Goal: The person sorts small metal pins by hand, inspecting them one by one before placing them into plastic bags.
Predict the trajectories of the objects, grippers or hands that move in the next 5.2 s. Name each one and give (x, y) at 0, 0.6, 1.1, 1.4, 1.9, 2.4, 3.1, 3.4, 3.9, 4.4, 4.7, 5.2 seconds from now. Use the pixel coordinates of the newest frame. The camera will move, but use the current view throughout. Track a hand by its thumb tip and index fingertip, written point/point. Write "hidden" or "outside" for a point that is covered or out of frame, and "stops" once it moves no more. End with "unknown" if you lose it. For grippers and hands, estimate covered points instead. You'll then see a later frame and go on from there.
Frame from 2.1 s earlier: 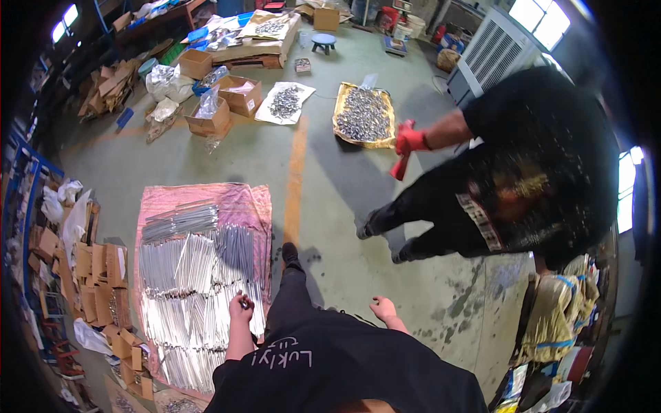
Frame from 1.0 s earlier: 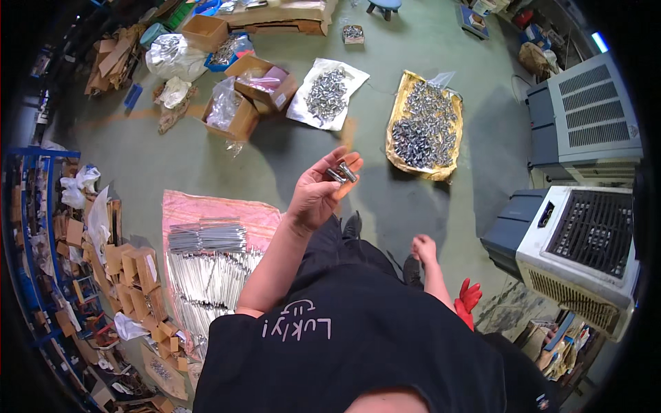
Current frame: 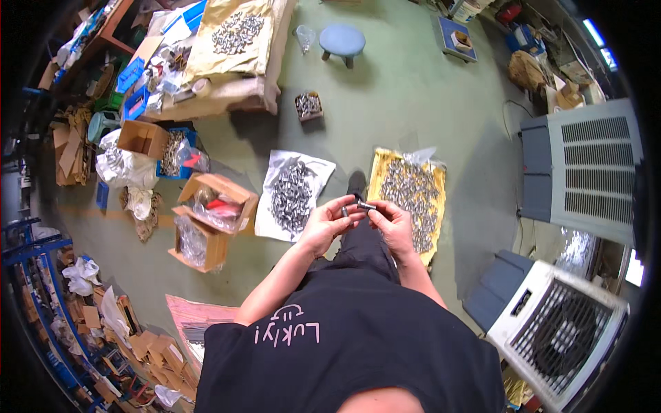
few small metal pins: (357, 208) (385, 40) outside outside outside outside (267, 8) (270, 15) (261, 20) (264, 22) (268, 18) (275, 12)
left hand: (351, 218)/(352, 197) (379, 39)/(381, 43) outside outside outside outside (267, 9)/(267, 9) (270, 15)/(269, 16) (259, 21)/(259, 22) (261, 22)/(260, 22) (267, 18)/(266, 19) (277, 13)/(271, 13)
right hand: (372, 210)/(369, 203) (393, 40)/(388, 36) outside outside outside outside outside outside (259, 6)/outside (271, 10)/(263, 6) (272, 13)/(267, 14) (273, 9)/(272, 12)

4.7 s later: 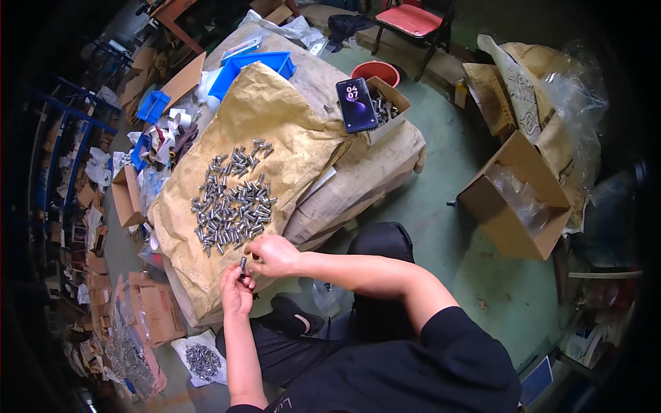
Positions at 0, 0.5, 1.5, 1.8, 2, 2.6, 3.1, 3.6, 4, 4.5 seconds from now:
few small metal pins: (243, 266) (244, 280) (270, 319) (268, 317) (269, 317) (275, 316) (310, 271) (337, 272) hidden hidden
clear plastic bag with pins: (327, 296) (327, 296) (327, 296) (327, 296) (327, 296) (327, 296) (327, 296) (329, 286) (334, 285) (301, 293)
left hand: (236, 268)/(238, 264) (244, 287)/(242, 272) (267, 327)/(247, 297) (267, 327)/(251, 309) (269, 325)/(262, 315) (269, 322)/(270, 314) (296, 308)/(291, 304) (320, 290)/(318, 292) (319, 291)/(317, 294) (256, 250)/(248, 242)
right hand: (253, 262)/(252, 250) (247, 270)/(248, 269) (271, 326)/(268, 321) (272, 313)/(266, 310) (273, 316)/(267, 312) (275, 308)/(275, 314) (310, 266)/(311, 270) (332, 275)/(336, 269) (351, 274)/(353, 270) (311, 288)/(309, 277)

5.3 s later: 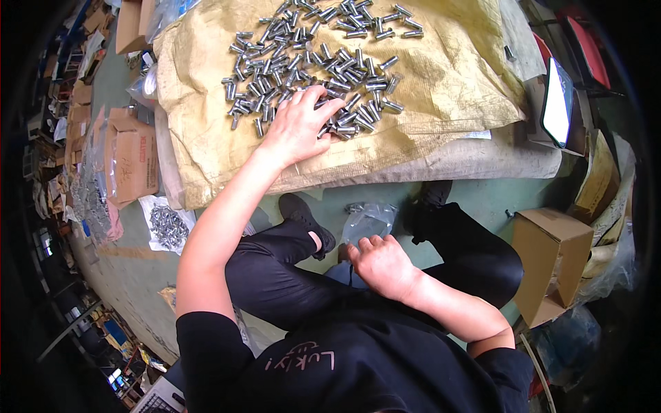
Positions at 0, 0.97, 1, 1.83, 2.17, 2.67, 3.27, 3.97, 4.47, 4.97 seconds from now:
clear plastic bag with pins: (369, 221) (368, 220) (368, 220) hidden hidden hidden (362, 219) (394, 202) (384, 208) (387, 220)
clear plastic bag with pins: (236, 361) (236, 361) (236, 361) (236, 361) (236, 361) (236, 361) (221, 317) (230, 321) (167, 344) (349, 218)
left hand: (326, 131)/(339, 101) (322, 119)/(335, 105) (323, 118)/(336, 105) (343, 86)/(334, 83) (321, 76)/(313, 68) (303, 75)/(310, 72) (199, 313)/(188, 327) (226, 326)/(226, 326) (159, 370)/(157, 366) (320, 232)/(319, 226)
right hand: (366, 262)/(362, 253) (366, 265)/(360, 255) (366, 266)/(361, 255) (379, 239)/(375, 223) (378, 222)/(373, 211) (376, 225)/(368, 214) (395, 202)/(399, 187) (406, 199)/(417, 191) (413, 198)/(418, 196) (408, 208)/(412, 205)

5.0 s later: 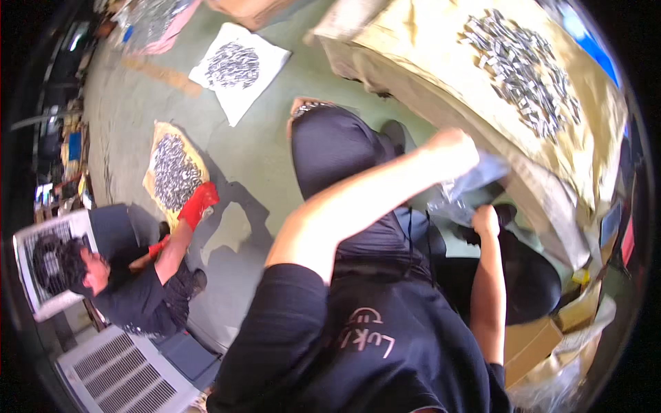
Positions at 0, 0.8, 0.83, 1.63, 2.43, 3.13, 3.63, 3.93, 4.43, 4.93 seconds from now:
clear plastic bag with pins: (450, 210) (461, 208) (461, 207) (457, 211) (461, 212) (441, 206) (448, 204) (444, 197) (459, 192) (457, 193)
clear plastic bag with pins: (476, 173) (432, 145) (431, 145) (436, 160) (452, 164) (427, 169) (429, 164) (434, 160) stops
left hand: (454, 164)/(453, 160) (453, 161)/(451, 167) (453, 160)/(451, 166) (443, 158)/(438, 140) (433, 145)/(435, 155) (415, 171)/(411, 157) (422, 158)/(408, 140) (469, 75)/(464, 64) (489, 70)/(479, 48) (485, 72)/(480, 53)
right hand: (475, 212)/(476, 214) (487, 227)/(489, 225) (488, 228)/(490, 226) (468, 193)/(477, 192) (471, 176)/(471, 180) (455, 173)/(457, 181) (458, 191)/(466, 191) (453, 215)/(459, 207) (452, 217)/(453, 212) (448, 221)/(446, 214)

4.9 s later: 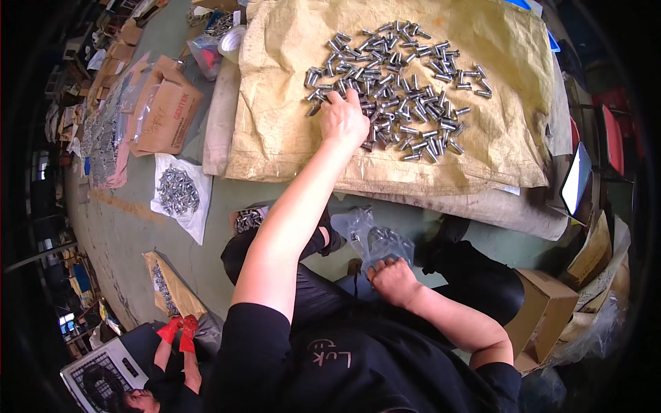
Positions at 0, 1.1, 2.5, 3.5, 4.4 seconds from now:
clear plastic bag with pins: (388, 245) (388, 245) (378, 253) (390, 253) (390, 253)
handful of metal pins: (342, 105) (336, 126) (223, 213) (224, 273) (342, 282)
left hand: (360, 117)/(347, 99) (320, 106)/(334, 106) (221, 197)/(232, 193) (210, 269)/(218, 260) (326, 262)/(345, 265)
right hand: (380, 280)/(378, 273) (380, 278)/(378, 271) (395, 262)/(397, 249) (399, 251)/(398, 237) (367, 277)/(359, 273)

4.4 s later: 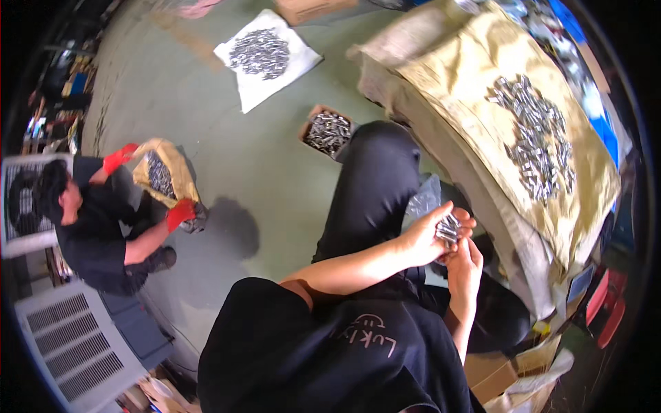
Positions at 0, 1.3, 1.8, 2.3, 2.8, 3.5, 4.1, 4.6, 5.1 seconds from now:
left hand: (445, 202)/(463, 215) (447, 201)/(465, 214) (439, 199)/(457, 215) (439, 196)/(458, 215) (437, 195)/(461, 213) (437, 194)/(461, 218) (440, 199)/(463, 222) (447, 241)/(454, 231) (450, 234)/(457, 233)
right hand: (464, 237)/(454, 231) (466, 251)/(464, 244) (456, 251)/(458, 245) (454, 255)/(457, 245) (458, 255)/(461, 246) (451, 259)/(459, 250) (442, 248)/(454, 235) (445, 250)/(452, 251) (444, 250)/(453, 252)

